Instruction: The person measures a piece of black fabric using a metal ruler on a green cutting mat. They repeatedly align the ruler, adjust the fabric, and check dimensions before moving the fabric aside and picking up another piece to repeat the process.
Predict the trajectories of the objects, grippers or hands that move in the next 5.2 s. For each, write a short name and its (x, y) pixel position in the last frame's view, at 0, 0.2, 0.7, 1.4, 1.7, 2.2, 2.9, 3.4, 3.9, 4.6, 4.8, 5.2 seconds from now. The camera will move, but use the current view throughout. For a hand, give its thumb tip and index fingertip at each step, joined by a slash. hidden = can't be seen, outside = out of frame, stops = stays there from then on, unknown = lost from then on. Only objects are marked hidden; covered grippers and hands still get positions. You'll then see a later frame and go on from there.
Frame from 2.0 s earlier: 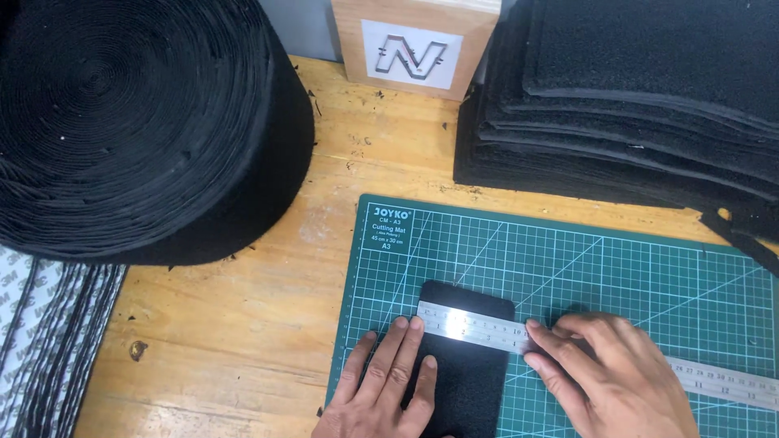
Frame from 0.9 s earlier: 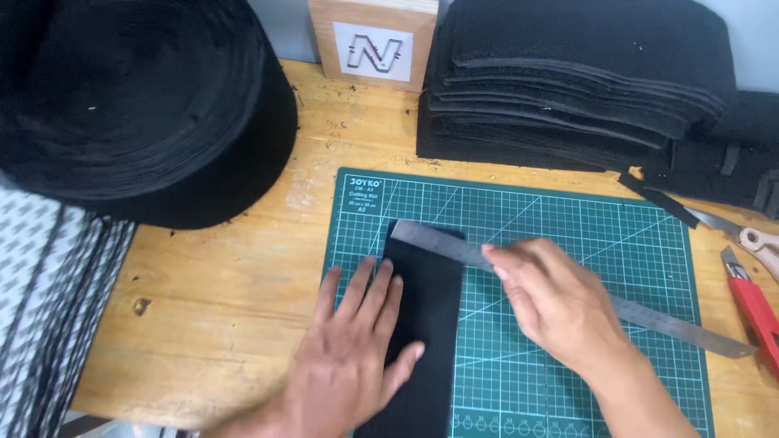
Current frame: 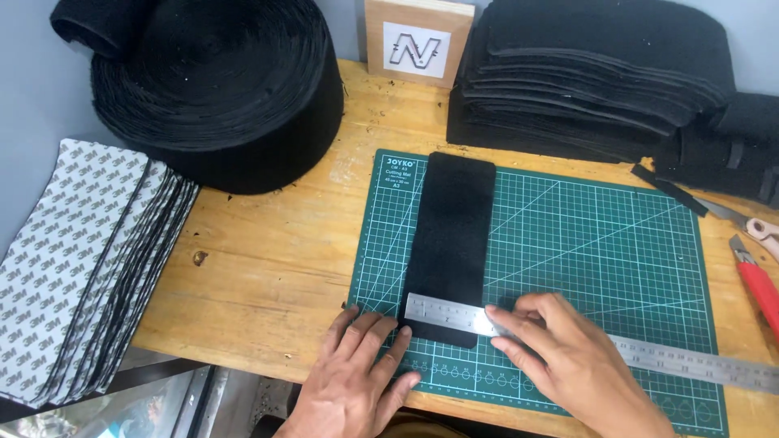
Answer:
metal ruler: (602, 344) (596, 346) (594, 348) (580, 350) (567, 345) (565, 346) (567, 342) (602, 308) (603, 309) (613, 309) stops
black rectangular fabric piece: (450, 246) (450, 246) (450, 246) (450, 246) (450, 246) (450, 246) (450, 246) (448, 237) (431, 236) (388, 174) (369, 187) (343, 192)
left hand: (421, 377)/(410, 332) (419, 382)/(409, 333) (420, 380)/(408, 333) (418, 377)/(407, 331) (419, 375)/(408, 331) (418, 373)/(409, 330) (419, 373)/(409, 327) (442, 353)/(436, 299) (427, 307)/(382, 256) (365, 236)/(345, 199) (342, 217)/(295, 171) (292, 220)/(291, 186)
right hand: (499, 345)/(489, 311) (492, 348)/(482, 312) (488, 351)/(475, 312) (485, 348)/(479, 314) (488, 347)/(497, 318) (490, 344)/(498, 318) (490, 340)/(497, 314) (528, 275)/(537, 238) (491, 261)/(491, 225) (501, 242)/(503, 226) stops

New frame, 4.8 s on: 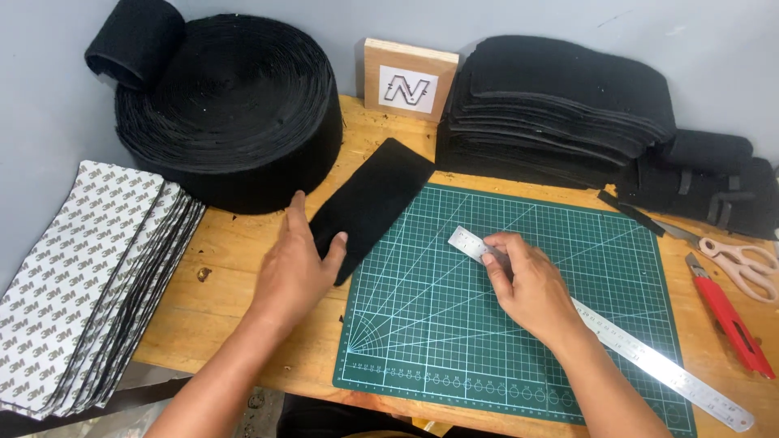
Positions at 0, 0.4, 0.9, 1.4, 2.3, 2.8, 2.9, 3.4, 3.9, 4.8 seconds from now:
black rectangular fabric piece: (368, 208) (343, 213) (347, 211) (362, 203) stops
black rectangular fabric piece: (571, 75) (571, 75) (571, 75) (571, 75) (581, 78) (582, 77) (580, 77) (577, 76) (609, 41) (542, 106)
left hand: (344, 235)/(300, 193) (295, 238)/(294, 208) (360, 223)/(343, 207) (500, 105)/(501, 57) (531, 96)/(529, 76) (527, 90)/(498, 50) (527, 92)/(491, 51) (526, 92)/(495, 51) (520, 73)/(488, 8) (488, 86)/(512, 99)
right hand: (486, 258)/(488, 245) (486, 257)/(486, 243) (478, 267)/(482, 244) (478, 273)/(484, 247) (479, 273)/(483, 248) (650, 174)/(653, 171) (687, 131)/(699, 132) (648, 108)/(691, 107) (690, 67)/(708, 67) (645, 50)/(646, 46)

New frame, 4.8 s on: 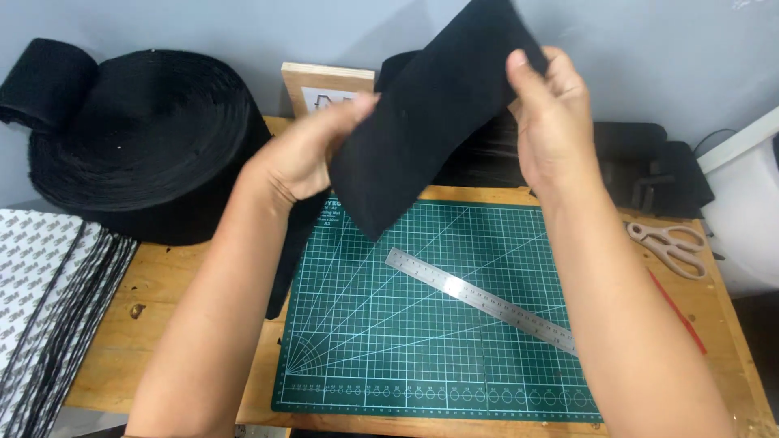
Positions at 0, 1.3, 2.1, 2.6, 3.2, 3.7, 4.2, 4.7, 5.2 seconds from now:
metal ruler: (519, 319) (525, 321) (575, 327) (561, 324) (551, 312) stops
black rectangular fabric piece: (436, 116) (396, 323) (419, 355) (425, 375) stops
left hand: (367, 103)/(402, 111) (393, 310)/(392, 293) (445, 373)/(433, 318) (445, 399)/(417, 330) (444, 397)/(417, 329) (445, 387)/(418, 327) (403, 340)/(416, 327) stops
right hand: (515, 56)/(518, 53) (491, 293)/(494, 273) (512, 318)/(506, 283) (495, 335)/(482, 302) (491, 332)/(477, 300) stops

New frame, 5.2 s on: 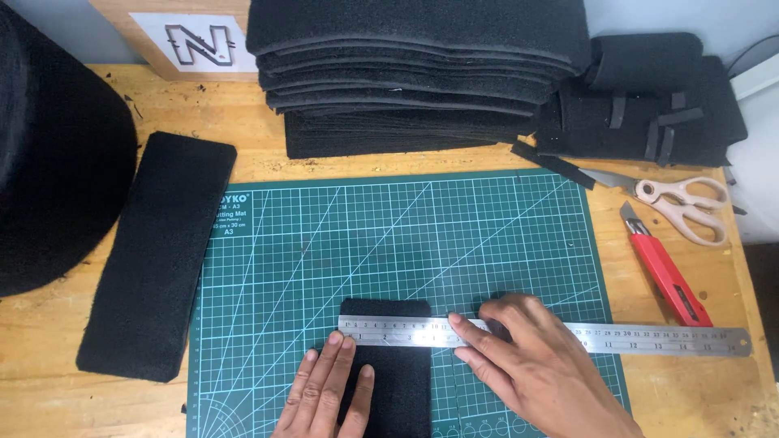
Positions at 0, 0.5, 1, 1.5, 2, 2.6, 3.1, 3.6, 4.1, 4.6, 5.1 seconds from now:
metal ruler: (543, 336) (541, 336) (543, 336) (542, 336) (546, 342) (546, 344) (542, 344) (546, 344) (561, 338) (600, 341) (552, 367)
black rectangular fabric piece: (387, 414) (387, 414) (387, 414) (387, 414) (387, 414) (387, 414) (387, 414) (387, 414) (386, 410) (371, 276) (371, 270)
left hand: (361, 383)/(372, 367) (357, 381)/(371, 365) (363, 385)/(372, 367) (359, 385)/(372, 366) outside/(371, 373) outside/(373, 367) outside/(372, 369) outside/(372, 367) outside/(369, 357) (382, 282)/(347, 218) outside/(338, 394)
right hand: (463, 360)/(446, 316) (464, 361)/(450, 319) (464, 360)/(451, 318) (463, 359)/(450, 317) (462, 359)/(450, 322) (464, 359)/(452, 326) (460, 359)/(450, 322) (459, 357)/(452, 322) (478, 349)/(472, 308) (521, 332)/(519, 294) (476, 384)/(459, 351)

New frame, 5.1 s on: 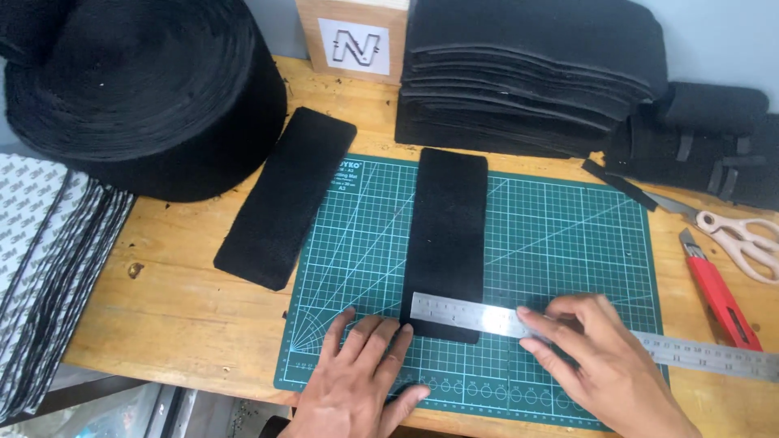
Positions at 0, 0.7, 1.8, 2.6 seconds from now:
metal ruler: (604, 337) (590, 336) stops
right hand: (529, 348)/(520, 313) (518, 351)/(504, 314) (512, 347)/(499, 311) (511, 343)/(502, 307)

